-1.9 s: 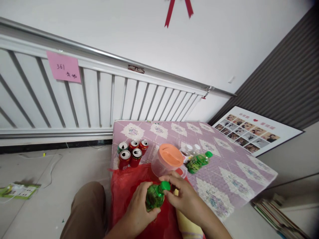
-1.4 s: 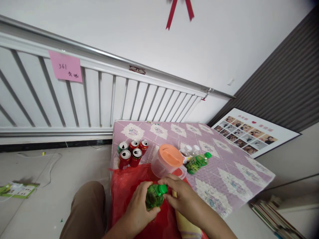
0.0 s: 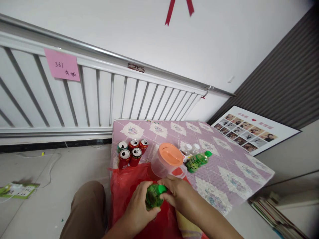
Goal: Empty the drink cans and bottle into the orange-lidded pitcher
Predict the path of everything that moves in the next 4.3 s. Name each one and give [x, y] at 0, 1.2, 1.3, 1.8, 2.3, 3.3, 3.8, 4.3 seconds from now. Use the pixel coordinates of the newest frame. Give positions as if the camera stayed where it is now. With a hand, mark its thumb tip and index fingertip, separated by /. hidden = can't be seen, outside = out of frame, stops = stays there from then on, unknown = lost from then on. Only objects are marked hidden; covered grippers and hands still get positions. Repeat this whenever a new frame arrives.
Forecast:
folded yellow towel: [187, 225] [187, 225] [187, 225] [187, 225] [187, 225] [187, 225] [187, 225] [211, 224]
right hand: [162, 193]/[160, 195] [156, 194]/[162, 186] [158, 197]/[159, 179] [157, 197]/[162, 186] [160, 196]/[163, 186] [161, 197]/[161, 186] [162, 195]/[158, 182] [187, 196]/[183, 188]

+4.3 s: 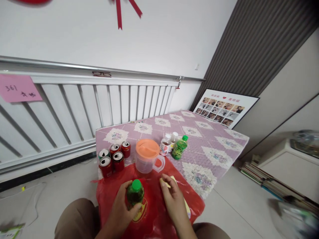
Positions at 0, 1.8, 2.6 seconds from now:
folded yellow towel: [181, 199] hidden [155, 212]
left hand: [136, 202]/[131, 183] [135, 202]/[131, 182] [136, 209]/[134, 178]

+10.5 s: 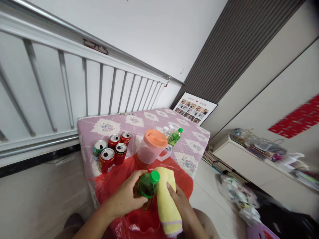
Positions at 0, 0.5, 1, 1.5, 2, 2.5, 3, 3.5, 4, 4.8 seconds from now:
folded yellow towel: [168, 201] [169, 193] [162, 200] [160, 202] [166, 196] [165, 200] [160, 204] [166, 192] [162, 198] [166, 193]
left hand: [143, 199]/[148, 172] [146, 197]/[147, 173] [139, 193]/[143, 170] [139, 194]/[144, 171] [141, 194]/[146, 169] [143, 197]/[144, 170] [139, 190]/[143, 168] [142, 194]/[145, 170] [139, 193]/[145, 172] [145, 196]/[144, 169]
right hand: [164, 182]/[160, 181] [168, 172]/[164, 171] [161, 181]/[158, 181] [160, 182]/[155, 183] [168, 178]/[164, 176] [164, 182]/[162, 181] [159, 183]/[156, 182] [168, 173]/[163, 172] [161, 180]/[159, 177] [167, 176]/[163, 174]

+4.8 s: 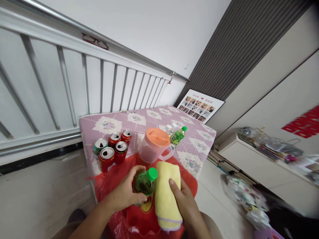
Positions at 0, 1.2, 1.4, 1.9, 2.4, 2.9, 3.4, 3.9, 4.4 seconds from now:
green plastic bottle with green cap: [146, 183] [145, 183] [146, 183] [145, 184] [145, 183] [141, 186] [146, 184] stops
folded yellow towel: [168, 196] [166, 198] [169, 196] [161, 172] [174, 202] [165, 193] [172, 176] [177, 203] [153, 213]
right hand: [169, 177]/[165, 175] [166, 180]/[164, 177] [168, 176]/[165, 172] [158, 158]/[155, 150] [171, 185]/[166, 177] [162, 175]/[157, 162] [171, 171]/[182, 150] [165, 199]/[170, 192] [162, 222]/[159, 221]

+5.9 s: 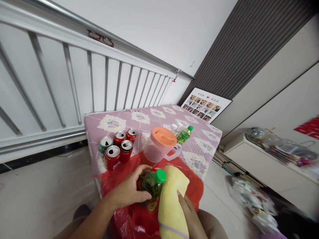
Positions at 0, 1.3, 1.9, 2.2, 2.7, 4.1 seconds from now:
folded yellow towel: hidden [169, 212] [170, 209] [176, 204] [171, 206] [166, 204]

